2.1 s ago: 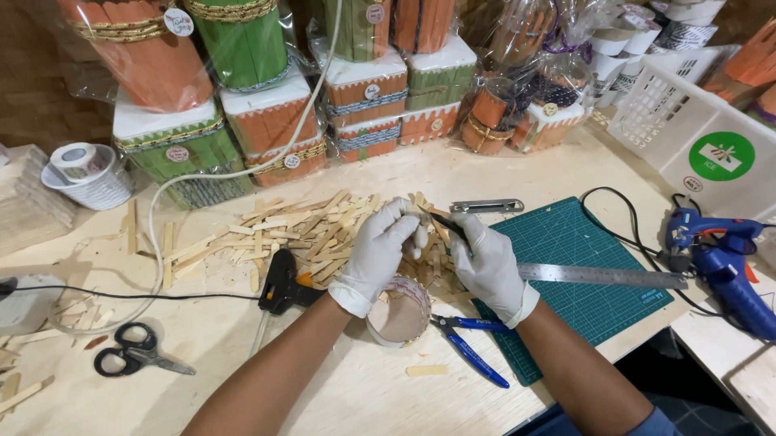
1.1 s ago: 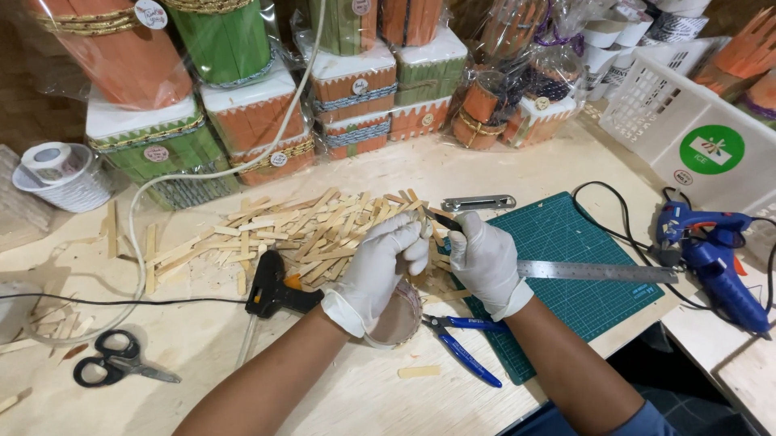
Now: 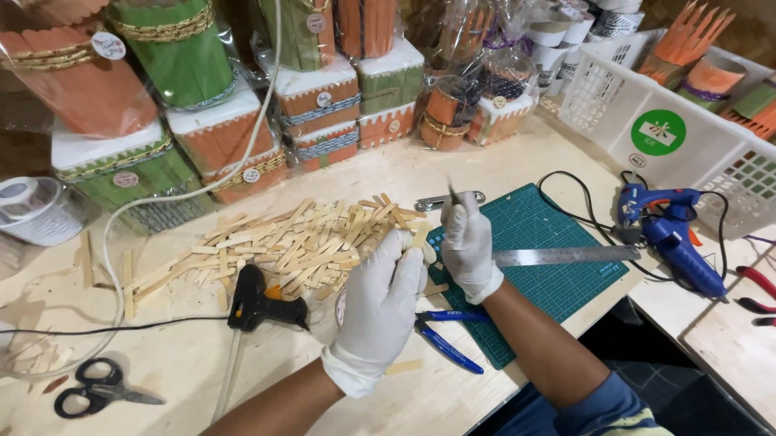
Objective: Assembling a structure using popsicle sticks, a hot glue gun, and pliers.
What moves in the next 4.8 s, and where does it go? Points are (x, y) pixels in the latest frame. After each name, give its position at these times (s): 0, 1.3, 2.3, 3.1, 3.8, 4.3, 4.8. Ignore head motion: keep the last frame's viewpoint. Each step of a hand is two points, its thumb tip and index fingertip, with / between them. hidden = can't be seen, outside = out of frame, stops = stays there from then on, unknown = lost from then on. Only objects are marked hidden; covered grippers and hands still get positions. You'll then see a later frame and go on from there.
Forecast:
black craft knife: (456, 201) (420, 226) (455, 188) (434, 234) (461, 189) (500, 237) (443, 280)
wooden popsicle stick: (418, 237) (396, 223) (428, 251) (409, 238) (438, 256) (434, 267) (405, 271)
left hand: (414, 250)/(414, 274) (390, 224)/(404, 233) (426, 264)/(440, 278) (408, 243)/(424, 250) (432, 266)/(445, 273) (427, 256)/(442, 268) (408, 280)/(410, 287)
right hand: (459, 211)/(447, 218) (426, 229)/(423, 237) (464, 195)/(459, 202) (441, 247)/(438, 240) (475, 192)/(451, 219) (448, 239)/(449, 242) (456, 287)/(443, 296)

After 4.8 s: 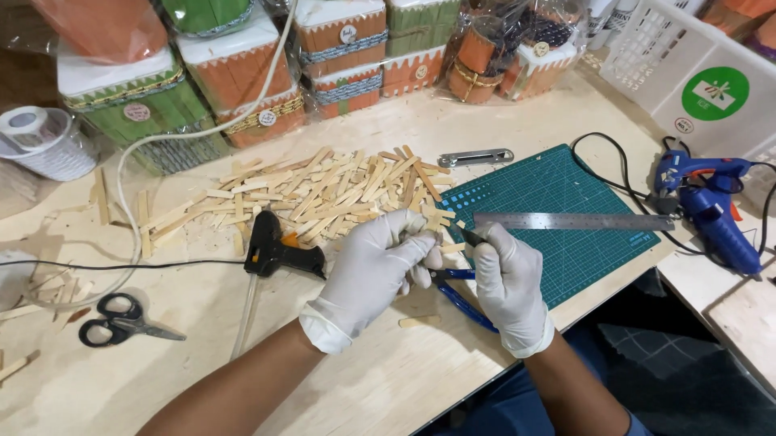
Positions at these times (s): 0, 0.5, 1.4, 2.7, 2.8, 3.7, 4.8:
black craft knife: (473, 239) (460, 246) (498, 269) (528, 209) (516, 228) (486, 267) (551, 209)
wooden popsicle stick: (432, 226) (433, 241) (449, 261) (441, 252) (442, 254) (443, 252) (454, 273)
left hand: (435, 236)/(437, 244) (435, 252)/(445, 260) (450, 270)/(446, 305) (433, 260)/(449, 277) (439, 260)/(439, 292) (439, 256)/(449, 264) (444, 279)/(463, 285)
right hand: (488, 246)/(470, 256) (466, 255)/(470, 261) (511, 280)/(502, 301) (544, 218)/(515, 243) (528, 238)/(493, 252) (500, 279)/(476, 273) (568, 220)/(540, 249)

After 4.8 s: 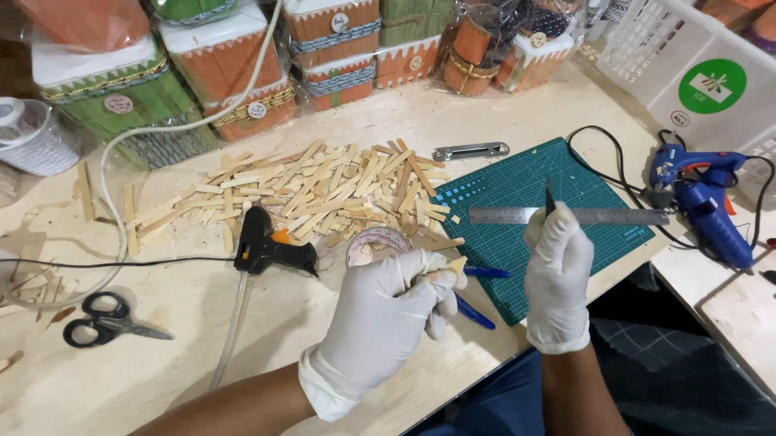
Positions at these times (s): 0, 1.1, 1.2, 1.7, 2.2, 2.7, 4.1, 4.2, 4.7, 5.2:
black craft knife: (549, 203) (526, 277) (513, 283) (480, 288) (542, 253) (480, 294) (479, 270) (477, 271) (505, 229) (518, 289)
wooden popsicle stick: (451, 269) (465, 285) (460, 277) (455, 274) (464, 287) (460, 283) (447, 258) (446, 258) (473, 305) (467, 286)
left hand: (441, 275)/(459, 280) (457, 295)/(468, 300) (455, 287)/(463, 293) (449, 287)/(462, 291) (460, 297)/(471, 301) (456, 297)/(468, 302) (441, 270)/(454, 267) (442, 269)/(457, 264) (473, 315)/(483, 326) (465, 294)/(469, 295)
right hand: (567, 215)/(537, 243) (536, 296)/(494, 257) (526, 296)/(495, 279) (487, 301)/(491, 294) (556, 269)/(525, 280) (496, 307)/(487, 301) (492, 281)/(480, 274) (490, 280)/(482, 277) (518, 244)/(510, 257) (536, 298)/(522, 313)

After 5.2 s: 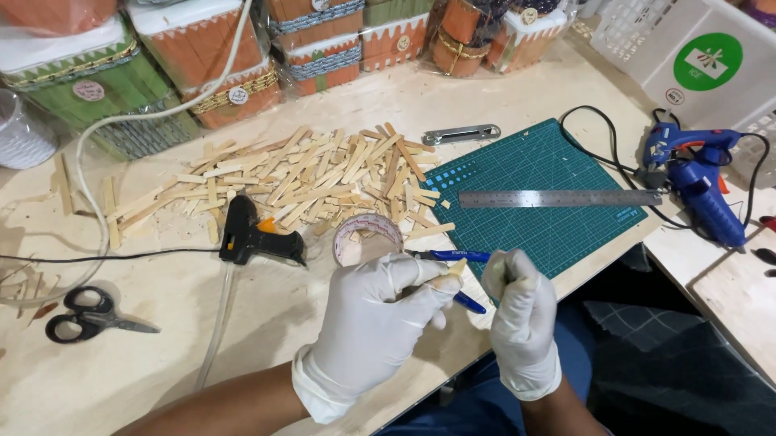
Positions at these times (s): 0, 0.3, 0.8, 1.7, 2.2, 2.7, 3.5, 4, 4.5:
black craft knife: (507, 274) (473, 282) (480, 266) (474, 185) (450, 147) (475, 143) (472, 155) (420, 197) (418, 203)
wooden popsicle stick: (453, 271) (445, 284) (432, 258) (395, 304) (380, 322) stops
wooden popsicle stick: hidden hidden hidden hidden hidden hidden (425, 151) (385, 192) (386, 201)
left hand: (452, 280)/(457, 280) (453, 288)/(461, 286) (433, 265)/(434, 252) (462, 365)/(422, 361) unknown
right hand: (524, 283)/(512, 298) (489, 295)/(476, 296) (445, 269)/(450, 261) (463, 194)/(467, 196) (452, 158)/(462, 151) (475, 147)/(485, 144) (443, 173)/(433, 173) (431, 203)/(428, 213) (427, 211)/(427, 211)

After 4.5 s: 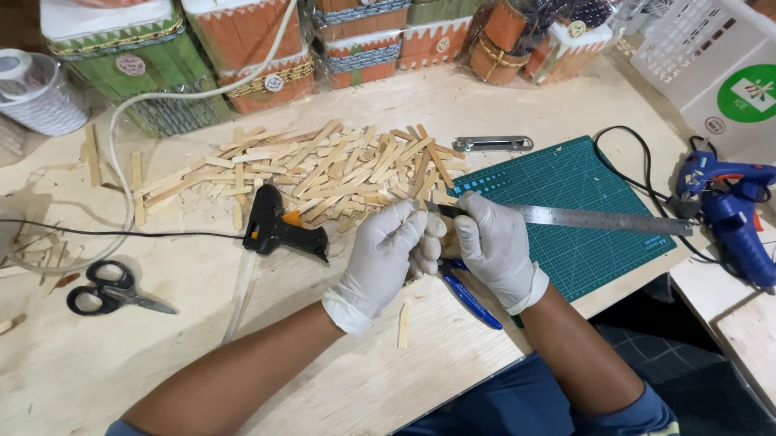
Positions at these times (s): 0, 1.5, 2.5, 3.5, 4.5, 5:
black craft knife: (451, 211) (475, 246) (470, 247) (528, 240) (570, 191) (556, 246)
wooden popsicle stick: (421, 206) (445, 236) (437, 245) (463, 251) (485, 282) (478, 278)
left hand: (424, 209)/(439, 228) (440, 248)/(462, 272) (447, 257)/(465, 280) (456, 265)/(473, 292) (473, 297)/(491, 329) (472, 271)/(493, 301)
right hand: (462, 220)/(458, 219) (490, 260)/(483, 252) (486, 264)/(481, 253) (537, 263)/(520, 267) (578, 209)/(555, 233) (502, 257)/(498, 252)

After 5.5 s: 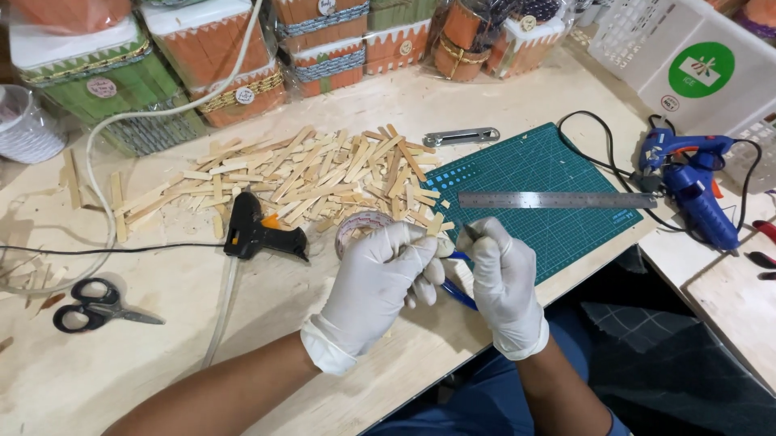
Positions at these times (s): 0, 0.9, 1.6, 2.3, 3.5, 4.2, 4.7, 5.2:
black craft knife: (473, 234) (451, 233) (461, 258) (500, 186) (472, 271) (512, 270) (476, 273) (476, 278)
wooden popsicle stick: (434, 228) (430, 237) (439, 251) (484, 331) (448, 286) (457, 281) (448, 272) (451, 291)
left hand: (435, 240)/(441, 257) (432, 260)/(443, 280) (437, 264)/(443, 286) (469, 318)/(480, 352) (446, 287)/(460, 317) (449, 291)/(457, 311) (441, 280)/(451, 303) (447, 290)/(454, 319)
right hand: (491, 240)/(458, 247) (483, 218)/(472, 227) (479, 266)/(462, 260) (507, 212)/(497, 216) (482, 285)/(481, 272) (535, 281)/(476, 272) (484, 284)/(478, 285) (482, 287)/(482, 276)

